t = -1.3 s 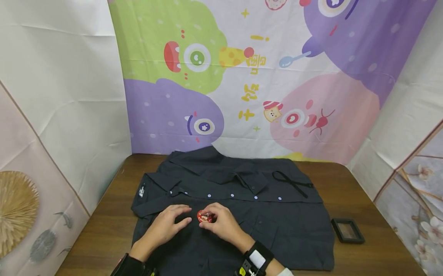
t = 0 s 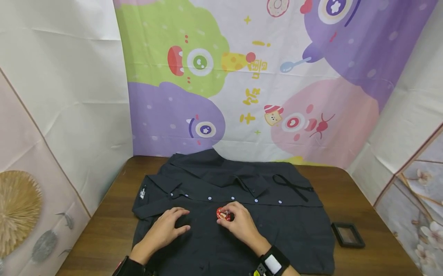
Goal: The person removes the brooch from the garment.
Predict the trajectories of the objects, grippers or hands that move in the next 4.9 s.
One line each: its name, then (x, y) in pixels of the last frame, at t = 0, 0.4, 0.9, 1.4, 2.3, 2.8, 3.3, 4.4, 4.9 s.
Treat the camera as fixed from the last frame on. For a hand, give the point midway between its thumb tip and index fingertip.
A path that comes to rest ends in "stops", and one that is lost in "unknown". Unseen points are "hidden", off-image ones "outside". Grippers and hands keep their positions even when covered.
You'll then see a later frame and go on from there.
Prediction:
red round brooch: (224, 215) (227, 214) (229, 214) (232, 213) (240, 209) (246, 209) (253, 207) (266, 205) (275, 203)
right hand: (217, 213) (220, 212) (222, 212) (225, 210) (232, 208) (238, 206) (244, 204) (257, 202) (265, 200)

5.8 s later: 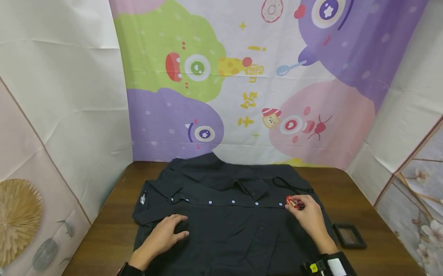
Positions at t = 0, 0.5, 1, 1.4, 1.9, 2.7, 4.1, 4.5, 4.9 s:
red round brooch: (294, 203) (305, 205) (315, 206) (325, 209) (334, 214) (347, 224) (349, 230) stops
right hand: (283, 199) (294, 201) (304, 204) (313, 206) (321, 211) (334, 218) (337, 225) stops

